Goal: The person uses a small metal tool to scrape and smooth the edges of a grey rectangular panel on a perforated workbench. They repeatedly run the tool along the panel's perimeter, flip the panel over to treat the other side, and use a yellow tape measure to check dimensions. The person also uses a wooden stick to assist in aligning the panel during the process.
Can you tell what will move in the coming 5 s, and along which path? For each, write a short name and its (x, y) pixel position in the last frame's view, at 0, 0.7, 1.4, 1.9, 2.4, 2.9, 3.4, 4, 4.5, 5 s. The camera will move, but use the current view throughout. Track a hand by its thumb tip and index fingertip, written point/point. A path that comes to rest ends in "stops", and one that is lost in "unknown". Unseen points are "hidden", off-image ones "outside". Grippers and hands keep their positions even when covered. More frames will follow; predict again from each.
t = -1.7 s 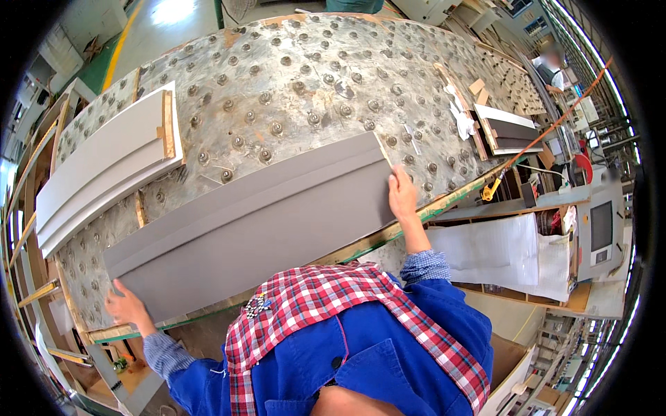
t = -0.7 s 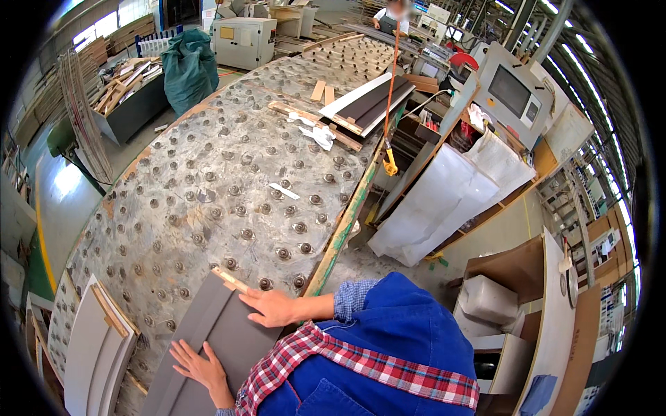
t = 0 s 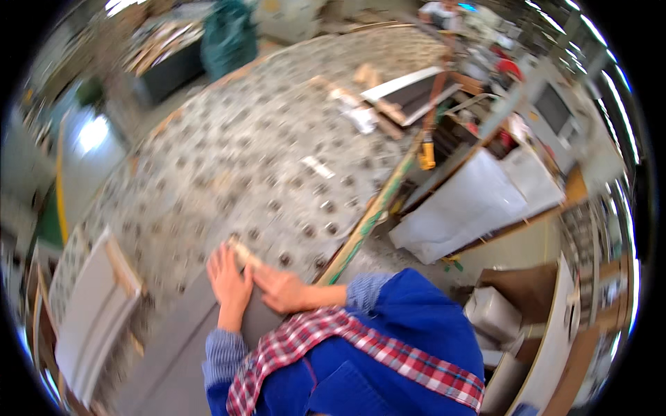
long dark grey panel: (182, 354) (189, 353) (196, 347) (203, 342) (202, 339) (201, 334) (193, 352) (193, 365) (192, 357) (190, 358)
left hand: (247, 267)/(230, 250) (263, 311)/(255, 294) (199, 369)/(177, 369) (197, 371)/(176, 372) (218, 342)/(192, 344) (277, 316)/(255, 294) (257, 310)/(237, 294) (175, 385)/(160, 384) (176, 383)/(160, 383) unknown
right hand: (264, 298)/(255, 271) (268, 307)/(258, 272) (274, 287)/(267, 263) (275, 281)/(269, 264) (277, 284)/(269, 269) (275, 284)/(266, 271) (277, 277)/(269, 267) (282, 265)/(273, 259) (286, 259)/(279, 257) (283, 258)/(278, 256)

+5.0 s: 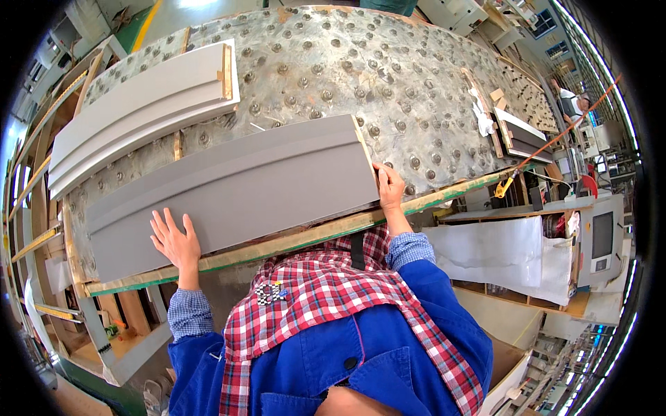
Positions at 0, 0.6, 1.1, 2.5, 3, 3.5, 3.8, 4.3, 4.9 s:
long dark grey panel: (234, 196) (257, 183) (258, 167) (236, 144) stops
right hand: (382, 168)/(377, 164) (375, 170)/(371, 166) (378, 167)/(375, 165) (344, 64)/(336, 63) (332, 62)/(324, 64) (330, 63)/(321, 65) (329, 62)/(320, 65) (319, 66)/(312, 68) (318, 66)/(310, 69)

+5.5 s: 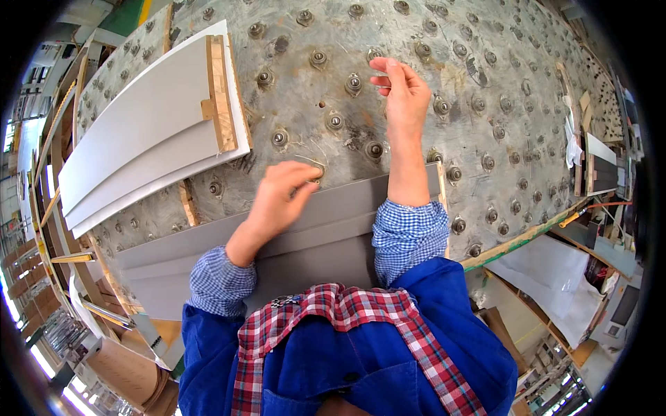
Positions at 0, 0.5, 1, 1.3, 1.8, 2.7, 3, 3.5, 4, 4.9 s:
small metal scraper blade: hidden hidden hidden (297, 181) (297, 181) (297, 181) (297, 181) (297, 181) (289, 176) (289, 158)
left hand: (314, 186)/(317, 177) (333, 203)/(349, 189) (326, 210)/(340, 196) (288, 219)/(301, 204) (274, 223)/(286, 208) (302, 234)/(313, 221) (423, 269)/(437, 264) (430, 266)/(441, 260) (437, 267)/(444, 259) (437, 267)/(443, 260)
right hand: (391, 60)/(377, 60) (391, 60)/(376, 61) (390, 60)/(375, 62) (390, 60)/(375, 60) (391, 60)/(376, 60) (389, 61)/(380, 61) (370, 70)/(371, 64) (304, 159)/(311, 149) (307, 185)/(310, 171) (298, 168)/(307, 154)

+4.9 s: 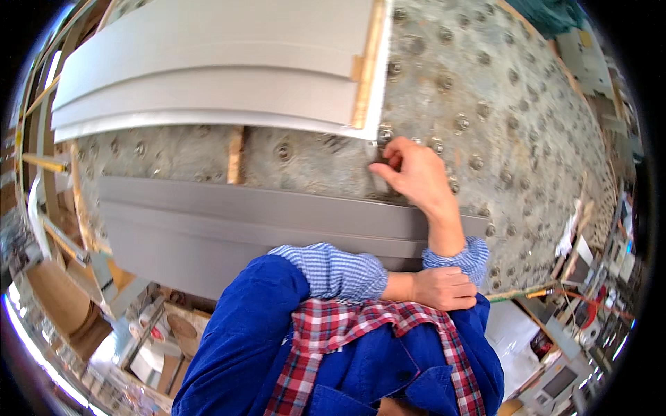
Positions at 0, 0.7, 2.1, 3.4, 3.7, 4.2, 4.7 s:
small metal scraper blade: (376, 156) (359, 150) (454, 135) (461, 162) stops
left hand: (463, 303)/(472, 299) (448, 300)/(463, 299) (345, 120)/(349, 96) (379, 99)/(362, 51) (359, 104)/(357, 63) (366, 103)/(355, 59) (379, 131)/(374, 102)
right hand: (379, 170)/(393, 160) (372, 168)/(373, 164) (440, 139)/(447, 148) (450, 169)/(455, 172) stops

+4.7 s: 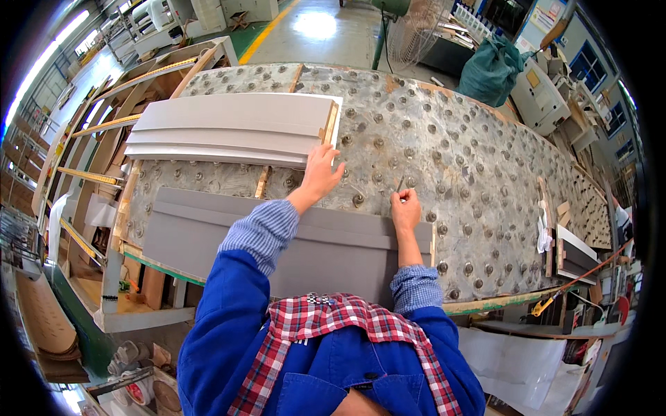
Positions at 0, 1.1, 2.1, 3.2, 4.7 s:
small metal scraper blade: (400, 185) (399, 185) (407, 185) (408, 181) (378, 189)
left hand: (341, 167)/(335, 150) (337, 233)/(340, 203) (341, 248)/(344, 239) (199, 227)/(176, 225) (300, 216)/(294, 214)
right hand: (395, 193)/(400, 197) (395, 194)/(400, 197) (402, 187)/(408, 191) (401, 188)/(411, 184) (369, 194)/(372, 201)

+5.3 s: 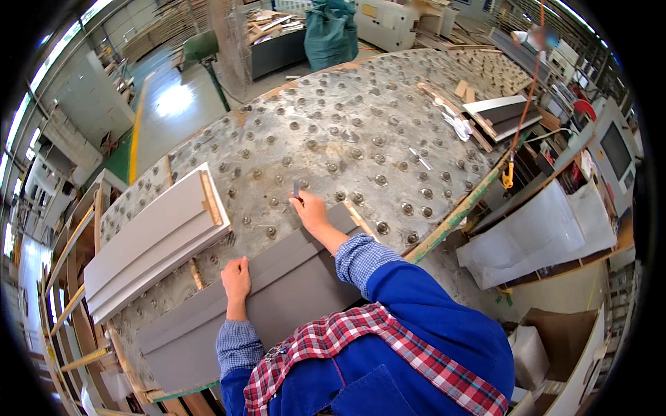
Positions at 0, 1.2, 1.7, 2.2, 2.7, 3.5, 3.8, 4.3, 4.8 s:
small metal scraper blade: (296, 190) (281, 201) (284, 200) stops
right hand: (289, 199)/(295, 200) (285, 212)/(287, 209) stops

